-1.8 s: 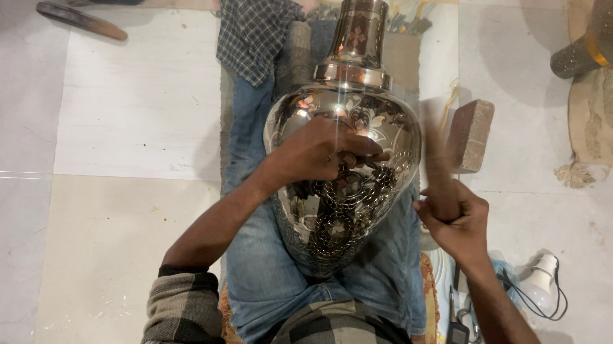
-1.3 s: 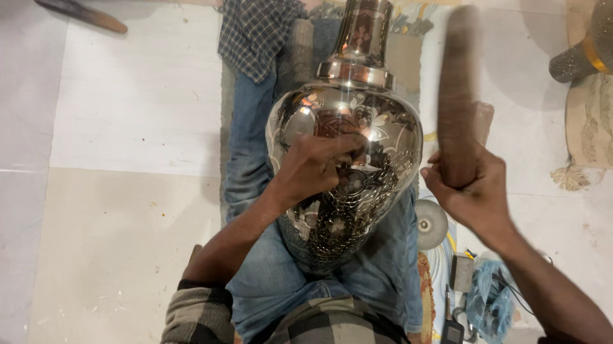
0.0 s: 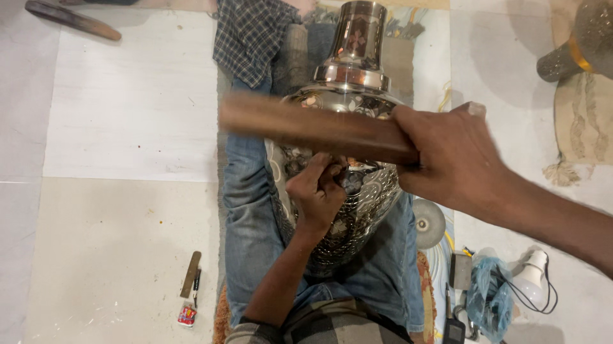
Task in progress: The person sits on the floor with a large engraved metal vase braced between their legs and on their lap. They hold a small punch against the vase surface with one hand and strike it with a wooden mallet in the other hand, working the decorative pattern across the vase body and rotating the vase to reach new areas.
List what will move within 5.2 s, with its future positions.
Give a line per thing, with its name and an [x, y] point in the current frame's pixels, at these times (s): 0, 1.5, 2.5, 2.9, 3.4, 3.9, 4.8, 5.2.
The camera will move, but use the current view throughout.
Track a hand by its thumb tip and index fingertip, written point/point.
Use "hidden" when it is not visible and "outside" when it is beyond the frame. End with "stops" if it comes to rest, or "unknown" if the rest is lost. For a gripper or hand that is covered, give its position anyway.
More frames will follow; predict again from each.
wooden mallet stick: [330, 131] [406, 207] [435, 129] [387, 120] [333, 133] [379, 162] [437, 218] [408, 204]
small metal punch: [337, 164] [369, 166] [355, 159] [346, 160] [333, 164] [332, 168] [329, 175] [335, 176]
left hand: [324, 166]/[334, 148] [345, 166]/[379, 168] [334, 165]/[360, 148] [326, 164]/[342, 147] [321, 168]/[330, 150] [328, 169]/[346, 162] [327, 182]/[322, 160] [331, 179]/[329, 162]
right hand: [402, 168]/[407, 139] [395, 227]/[409, 226] [429, 175]/[440, 159] [422, 171]/[435, 149] [412, 160]/[411, 145] [434, 203]/[441, 178] [395, 238]/[406, 229] [380, 245]/[394, 226]

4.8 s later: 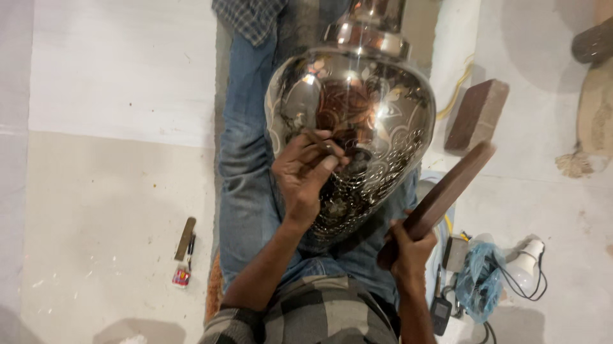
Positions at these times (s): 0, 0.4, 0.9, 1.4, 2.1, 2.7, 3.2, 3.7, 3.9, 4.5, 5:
wooden mallet stick: [439, 201] [412, 185] [325, 139] [368, 105] [402, 208] [423, 192] [375, 110] [333, 143] [376, 159] [378, 156] [339, 142]
small metal punch: [333, 150] [339, 151] [348, 151] [356, 151] [386, 177] [384, 171] [346, 151] hidden hidden hidden hidden
left hand: [331, 157]/[327, 133] [335, 154]/[334, 136] [322, 164]/[327, 149] [332, 165]/[350, 140] [349, 155]/[393, 167] [338, 158]/[382, 169] [329, 158]/[344, 139] [323, 160]/[328, 148] [326, 171]/[330, 151] [327, 168]/[338, 155] [329, 170]/[338, 155]
right hand: [394, 218]/[406, 209] [378, 224]/[394, 207] [429, 181]/[417, 149] [427, 173]/[443, 150] [377, 237]/[389, 231] [410, 226]/[421, 218] [434, 181]/[443, 159] [419, 183]/[422, 156] [420, 183]/[422, 155] [419, 170]/[418, 159] [417, 181]/[422, 166]

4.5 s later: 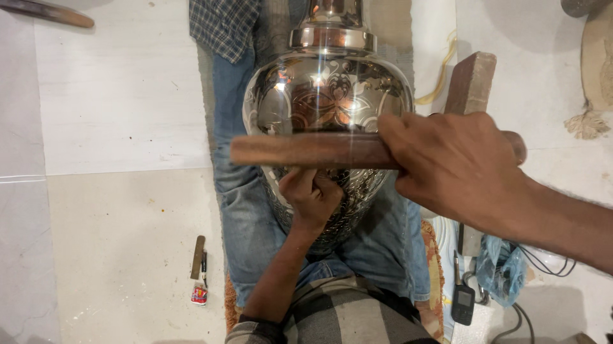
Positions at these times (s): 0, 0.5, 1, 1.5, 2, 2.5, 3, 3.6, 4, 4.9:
wooden mallet stick: [364, 151] [325, 142] [375, 166] [408, 204] [483, 188] [404, 190] [413, 189] [442, 157] [450, 131] [338, 160]
small metal punch: hidden hidden hidden [374, 186] [360, 162] [355, 153] [365, 154] [370, 159] [362, 157] hidden
left hand: [320, 170]/[329, 156] [322, 172]/[328, 155] [332, 175]/[362, 163] [335, 172]/[376, 180] [328, 168]/[355, 154] [329, 158]/[356, 141] [329, 163]/[363, 145] [335, 168]/[368, 150] [327, 166]/[356, 148] [315, 173]/[319, 170]
right hand: [408, 158]/[404, 148] [409, 169]/[410, 154] [411, 193]/[415, 173] [385, 225]/[399, 222] [431, 215]/[445, 206] [410, 234]/[423, 223] [393, 225]/[408, 219] [413, 188]/[422, 181] [414, 184]/[425, 170] [408, 171]/[407, 145]

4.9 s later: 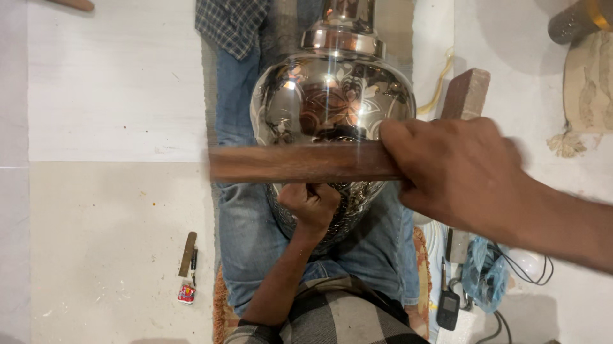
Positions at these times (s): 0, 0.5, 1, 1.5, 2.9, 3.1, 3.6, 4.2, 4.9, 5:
wooden mallet stick: [340, 161] [330, 150] [380, 164] [361, 109] [337, 140] [339, 116] [404, 151] [387, 151] [409, 188] [436, 192]
small metal punch: hidden hidden hidden [335, 148] hidden [331, 155] [363, 150] [354, 152] [375, 156] [375, 157]
left hand: [313, 174]/[317, 171] [319, 177]/[326, 168] [321, 174]/[327, 167] [323, 156]/[325, 134] [324, 163]/[328, 150] [322, 162]/[330, 142] [330, 160]/[363, 141] [329, 155]/[357, 141] [332, 155]/[379, 149] [335, 153]/[381, 149]
right hand: [407, 177]/[408, 151] [416, 173]/[416, 150] [420, 175]/[412, 156] [392, 166]/[397, 140] [407, 157]/[406, 139] [409, 173]/[416, 149] [418, 188]/[428, 174] [406, 197]/[419, 185] [382, 221]/[394, 215] [393, 218]/[402, 210]

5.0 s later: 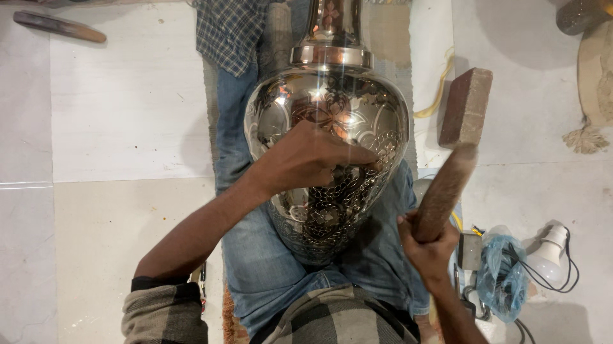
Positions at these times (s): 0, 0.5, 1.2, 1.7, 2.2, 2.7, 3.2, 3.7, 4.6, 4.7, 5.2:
wooden mallet stick: [443, 196] [402, 157] [485, 151] [351, 145] [321, 147] [355, 135] [317, 156] [357, 155] [427, 209] [418, 217] [466, 205]
small metal punch: [374, 164] [353, 154] [369, 158] [329, 169] [329, 165] [329, 161] hidden hidden [355, 145] [364, 153] [376, 176]
left hand: [335, 162]/[378, 156] [328, 158]/[359, 146] [331, 161]/[364, 149] [325, 174]/[335, 154] [326, 173]/[326, 154] [317, 161]/[322, 153] [315, 177]/[319, 172] [321, 178]/[325, 166] [323, 158]/[354, 135] [326, 159]/[364, 146] [337, 159]/[382, 167]
right hand: [400, 224]/[409, 216] [433, 204]/[442, 186] [426, 195]/[436, 187] [426, 176]/[433, 146] [414, 162]/[415, 139] [411, 162]/[402, 129] [386, 170]/[377, 136] [405, 161]/[393, 147] [389, 225]/[397, 222] [385, 239]/[392, 233] [410, 224]/[419, 219]

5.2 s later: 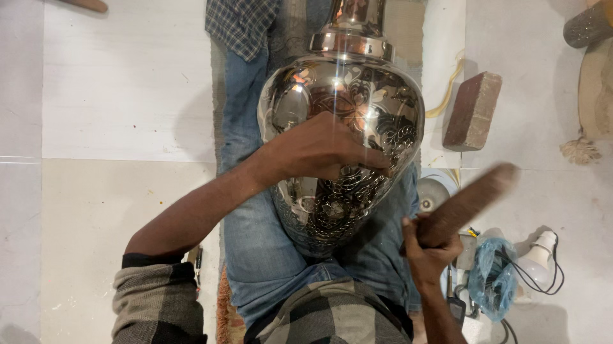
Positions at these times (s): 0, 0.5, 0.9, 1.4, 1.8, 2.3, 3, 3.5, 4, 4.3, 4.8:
wooden mallet stick: [466, 206] [434, 150] [464, 204] [439, 154] [373, 138] [353, 140] [356, 140] [412, 197] [414, 190] [462, 206] [412, 226]
small metal punch: [383, 172] [375, 152] [391, 173] [381, 156] [338, 159] [333, 163] [327, 169] [367, 155] [373, 167] [377, 176] [375, 189]
left hand: [344, 153]/[390, 163] [338, 157]/[379, 144] [353, 154]/[398, 168] [342, 155]/[388, 143] [326, 159]/[339, 136] [322, 173]/[324, 150] [319, 156]/[315, 148] [338, 165]/[368, 147] [333, 170]/[378, 155] [338, 163]/[381, 171] [347, 168]/[381, 182]
right hand: [409, 222]/[417, 218] [440, 197]/[453, 187] [414, 211]/[426, 210] [435, 190]/[449, 181] [472, 174]/[474, 157] [422, 162]/[419, 138] [451, 168]/[442, 144] [374, 226]/[383, 218] [410, 216]/[420, 205] [399, 219]/[408, 220] [385, 223]/[397, 221]

